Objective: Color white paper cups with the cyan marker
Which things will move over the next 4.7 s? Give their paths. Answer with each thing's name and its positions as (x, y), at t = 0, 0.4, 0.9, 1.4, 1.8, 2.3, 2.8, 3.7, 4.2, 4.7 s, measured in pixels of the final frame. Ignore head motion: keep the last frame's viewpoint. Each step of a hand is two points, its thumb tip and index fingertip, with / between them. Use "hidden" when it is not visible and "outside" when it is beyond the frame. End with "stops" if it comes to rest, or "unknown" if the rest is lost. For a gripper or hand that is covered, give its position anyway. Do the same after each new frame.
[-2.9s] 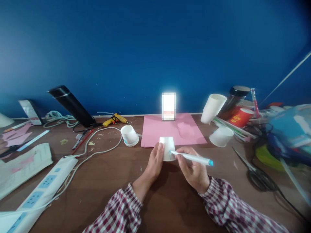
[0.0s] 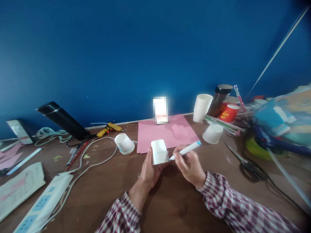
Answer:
white marker with cyan end: (186, 150) (192, 153) (186, 162) (182, 166) (184, 164) (183, 162) (184, 164) (182, 161) (183, 160) (184, 157)
left hand: (152, 146)/(164, 147) (152, 146)/(166, 147) (151, 145)/(162, 148) (152, 145)/(162, 148) (150, 145)/(161, 148) (153, 148)/(160, 152) (155, 147)/(158, 150) (151, 148)/(156, 151) (151, 146)/(158, 150) (150, 145)/(158, 148)
right hand: (175, 154)/(175, 157) (180, 151)/(178, 151) (173, 160)/(171, 157) (171, 163)/(168, 161) (173, 161)/(171, 159) (172, 163)/(171, 164) (172, 162)/(170, 160) (170, 161)/(169, 159) (171, 160)/(170, 158) (172, 159)/(171, 157)

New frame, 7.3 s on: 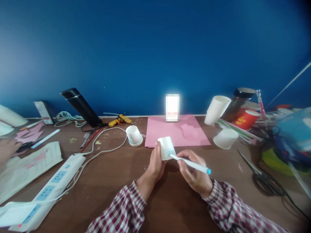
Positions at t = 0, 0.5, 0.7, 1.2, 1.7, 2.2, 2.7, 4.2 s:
white marker with cyan end: (191, 164) (192, 162) (192, 163) (192, 163) (190, 162) (190, 162) (191, 160) (196, 157)

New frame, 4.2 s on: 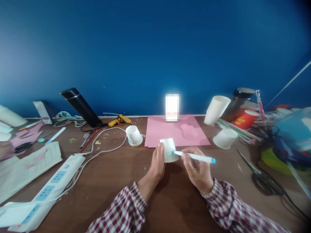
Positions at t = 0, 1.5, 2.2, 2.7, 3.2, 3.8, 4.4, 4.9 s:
right hand: (183, 156)/(182, 154) (181, 156)/(179, 156) (182, 153)/(180, 154) (184, 151)/(182, 151) stops

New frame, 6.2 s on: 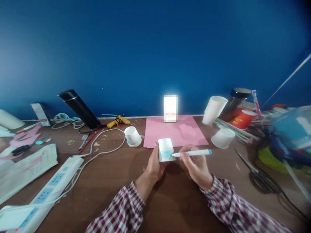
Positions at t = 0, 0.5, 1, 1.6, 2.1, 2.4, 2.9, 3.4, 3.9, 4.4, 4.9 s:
white marker with cyan end: (192, 153) (192, 153) (194, 154) (191, 156) (189, 157) (189, 159) (189, 159) (192, 160) (191, 157) stops
left hand: (159, 142)/(169, 145) (158, 142)/(169, 144) (160, 141)/(169, 143) (161, 141)/(169, 146) (161, 141)/(168, 147) (161, 142)/(169, 147) (161, 143)/(168, 149) (162, 143)/(169, 147) (161, 142)/(167, 145) (161, 143)/(165, 149) (162, 143)/(166, 148)
right hand: (181, 151)/(181, 154) (181, 151)/(182, 153) (183, 152)/(181, 152) (180, 155)/(178, 154) (177, 156)/(177, 156) (177, 158)/(176, 157) (177, 159)/(175, 161) (178, 159)/(177, 159) (177, 155)/(178, 155) (177, 158)/(175, 159) (178, 156)/(177, 156)

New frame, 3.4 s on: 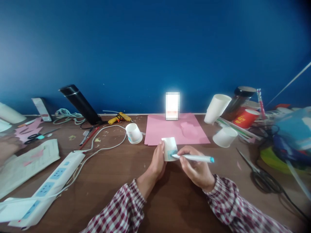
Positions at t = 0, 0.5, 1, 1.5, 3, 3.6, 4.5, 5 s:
white marker with cyan end: (193, 158) (192, 155) (191, 156) (192, 154) (192, 153) (194, 152) (197, 149) (196, 150)
left hand: (163, 140)/(170, 145) (162, 139)/(168, 143) (163, 140)/(166, 147) (163, 140)/(167, 146) (163, 141)/(167, 147) (160, 139)/(165, 142) (157, 139)/(168, 140) (158, 139)/(168, 142)
right hand: (180, 157)/(179, 156) (179, 153)/(179, 152) (178, 156)/(177, 156) (180, 154)/(178, 154) (179, 154)/(179, 156) (182, 152)/(181, 154) (186, 148)/(185, 152) (186, 149)/(184, 154)

